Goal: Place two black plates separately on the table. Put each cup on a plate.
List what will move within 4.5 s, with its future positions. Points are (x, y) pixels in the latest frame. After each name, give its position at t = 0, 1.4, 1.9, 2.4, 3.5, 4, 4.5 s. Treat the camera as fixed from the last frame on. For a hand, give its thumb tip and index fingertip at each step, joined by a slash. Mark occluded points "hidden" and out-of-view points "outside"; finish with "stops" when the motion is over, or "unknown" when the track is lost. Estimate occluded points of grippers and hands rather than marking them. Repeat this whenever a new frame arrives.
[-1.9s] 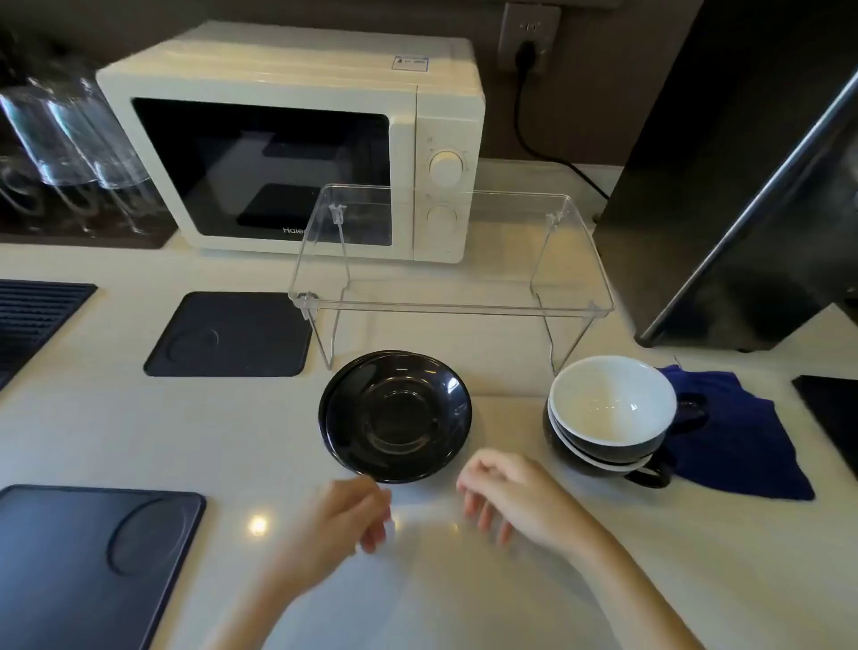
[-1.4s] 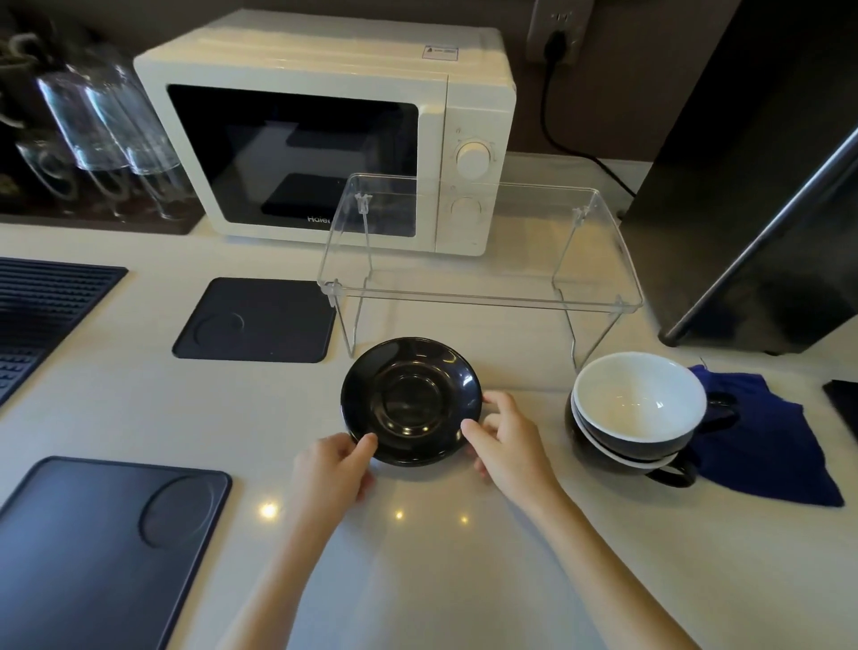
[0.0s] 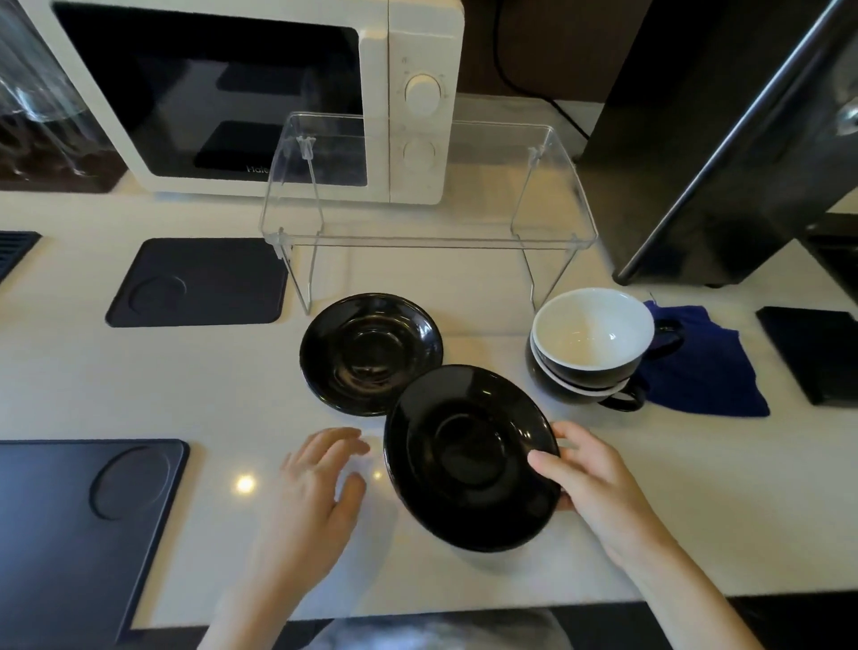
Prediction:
black saucer: (472, 456) (500, 479) stops
black cup with white interior: (594, 336) (594, 336) (590, 335) (594, 334) (394, 320) (375, 327) (377, 336)
black cup with white interior: (581, 385) (581, 385) (581, 385) (543, 368) (543, 383) (502, 437) (503, 446)
left hand: (361, 470)/(376, 452) (608, 410)/(640, 404) (714, 358)/(696, 348) (664, 344)/(681, 356) (367, 348)/(387, 380) (346, 358)/(362, 394) (348, 389)/(370, 414)
right hand: (527, 457)/(521, 443) (664, 415)/(654, 408) unknown

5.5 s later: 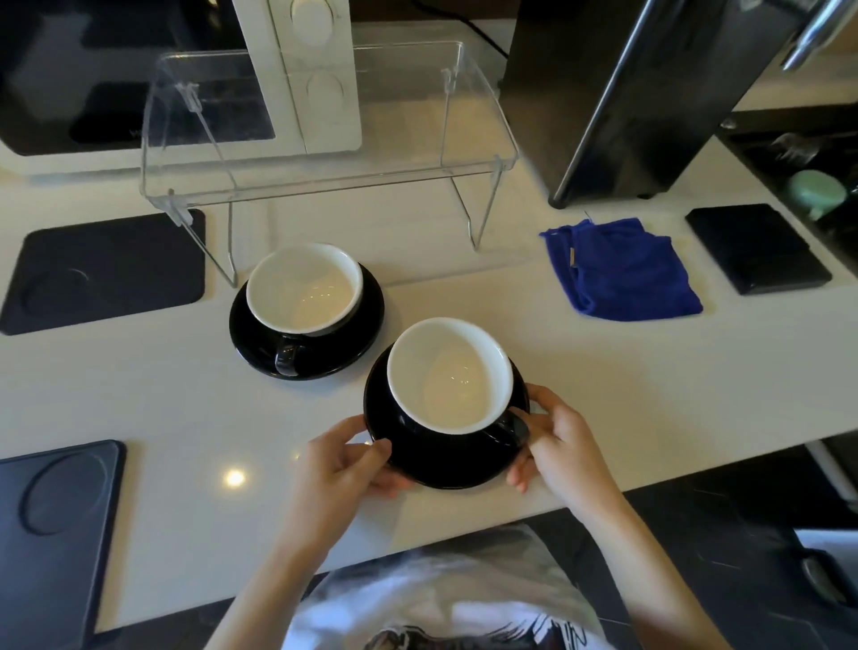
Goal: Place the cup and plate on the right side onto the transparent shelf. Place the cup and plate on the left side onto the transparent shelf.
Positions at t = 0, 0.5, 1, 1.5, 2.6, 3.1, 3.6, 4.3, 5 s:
black saucer: (446, 440) (461, 298) (418, 118) (414, 122) (405, 128) (409, 125) (397, 96) stops
black saucer: (307, 335) (307, 335) (307, 335) (307, 335) (307, 335) (307, 335) (307, 335) (314, 339) (197, 174)
black cup with white interior: (304, 293) (304, 293) (304, 293) (304, 293) (304, 293) (304, 293) (304, 293) (312, 298) (171, 68)
black cup with white interior: (449, 379) (473, 202) (419, 24) (411, 58) (402, 67) (407, 60) stops
left hand: (389, 440)/(396, 415) (382, 295)/(403, 276) (338, 113)/(354, 105) (350, 122)/(360, 123) (335, 115)/(339, 103) (345, 106)/(340, 105) (264, 226)/(267, 244) (244, 345)/(259, 330) (72, 166)/(80, 142)
right hand: (517, 409)/(503, 391) (549, 260)/(527, 257) (497, 91)/(479, 120) (475, 110)/(470, 124) (476, 126)/(465, 118) (488, 124)/(479, 129) (389, 243)/(394, 248) (375, 313)/(368, 307) (302, 130)/(293, 144)

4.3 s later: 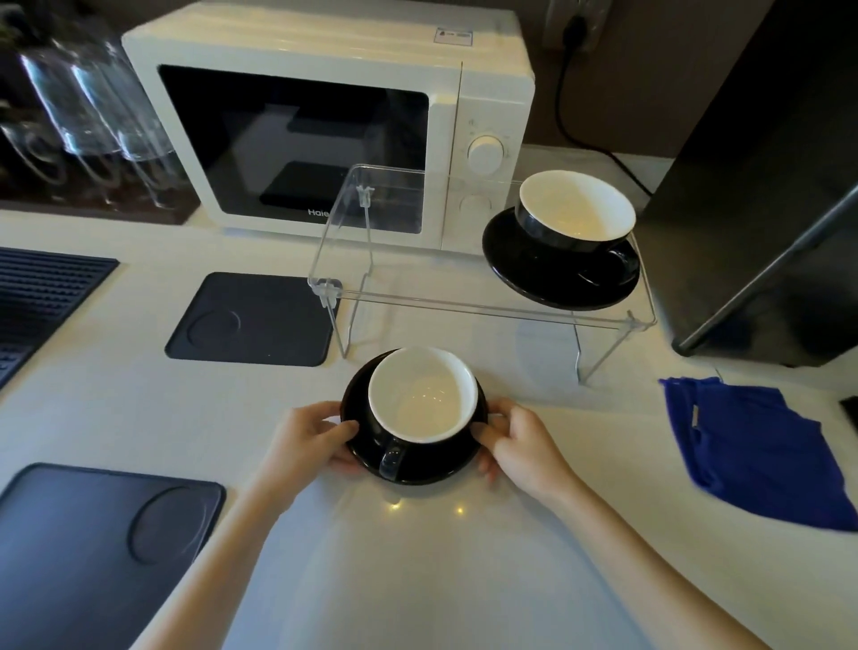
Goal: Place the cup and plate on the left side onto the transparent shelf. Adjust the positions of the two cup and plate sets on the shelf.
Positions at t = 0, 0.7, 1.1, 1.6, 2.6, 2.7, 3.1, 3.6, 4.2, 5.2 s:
black saucer: (558, 265) (558, 265) (558, 265) (558, 265) (558, 265) (558, 265) (558, 265) (563, 257) (559, 233) (554, 232)
black saucer: (413, 440) (384, 308) (398, 265) (397, 264) (406, 256) (402, 252) (402, 252) (402, 252) (402, 252) (389, 244)
black cup with white interior: (422, 399) (396, 227) (409, 204) (407, 197) (414, 191) (413, 190) (413, 190) (413, 190) (413, 190) (408, 185)
black cup with white interior: (574, 214) (574, 214) (574, 214) (574, 214) (574, 214) (574, 214) (574, 214) (574, 211) (569, 191) (567, 185)
left hand: (350, 426)/(364, 413) (292, 281)/(308, 270) (330, 250)/(344, 238) (330, 243)/(341, 233) (342, 231)/(337, 224) (363, 259)/(359, 272) (469, 303)/(480, 321) (469, 301)/(485, 314) (469, 302)/(483, 317) (328, 273)/(339, 256)
right hand: (475, 426)/(470, 419) (479, 281)/(464, 289) (472, 254)/(467, 276) (467, 248)/(466, 260) (560, 284)/(561, 293) (577, 306)/(584, 315) (585, 307)/(617, 316) (571, 301)/(603, 322) (584, 270)/(600, 296) (372, 218)/(360, 233)

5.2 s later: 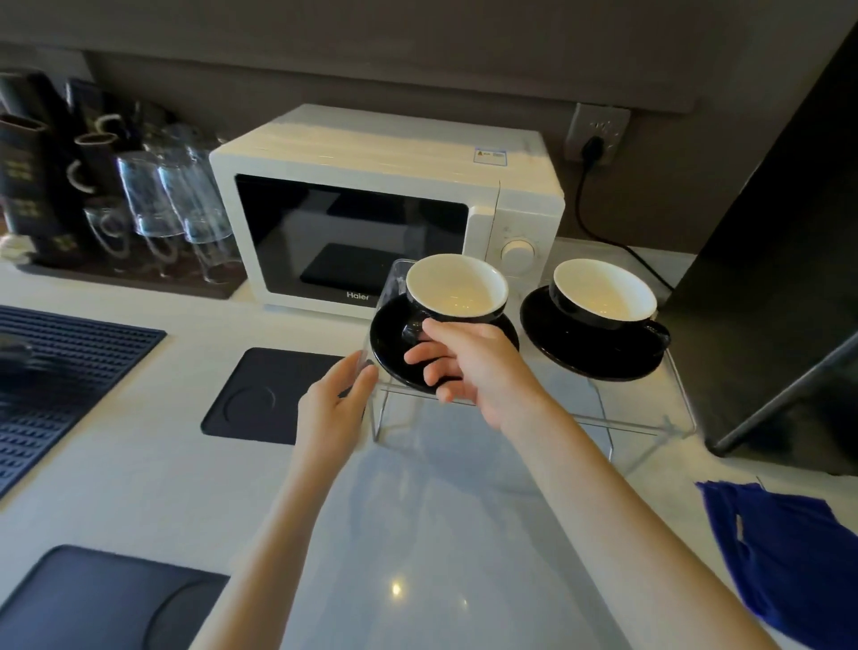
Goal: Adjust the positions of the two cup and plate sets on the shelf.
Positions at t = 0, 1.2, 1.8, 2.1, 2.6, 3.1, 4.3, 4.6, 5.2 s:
black saucer: (436, 346) (441, 354) (439, 346) (438, 329) (444, 317) (450, 321) stops
black cup with white interior: (456, 293) (449, 312) (449, 306) (453, 290) (456, 281) stops
right hand: (422, 323)/(410, 337) (504, 364)/(509, 378) (432, 382)/(439, 386) (450, 352)/(447, 347) (424, 341)/(434, 330) (445, 349)/(450, 351) (493, 341)/(488, 326) (602, 371)/(599, 356) (617, 380)/(612, 370)

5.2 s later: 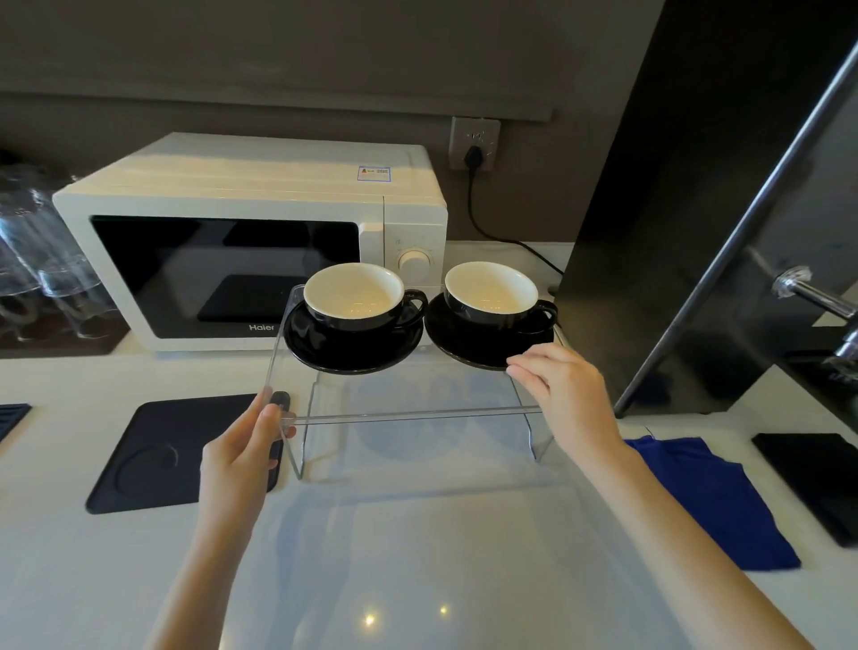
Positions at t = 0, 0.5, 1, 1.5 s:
right hand: (515, 369)/(510, 360) (534, 366)/(526, 351) stops

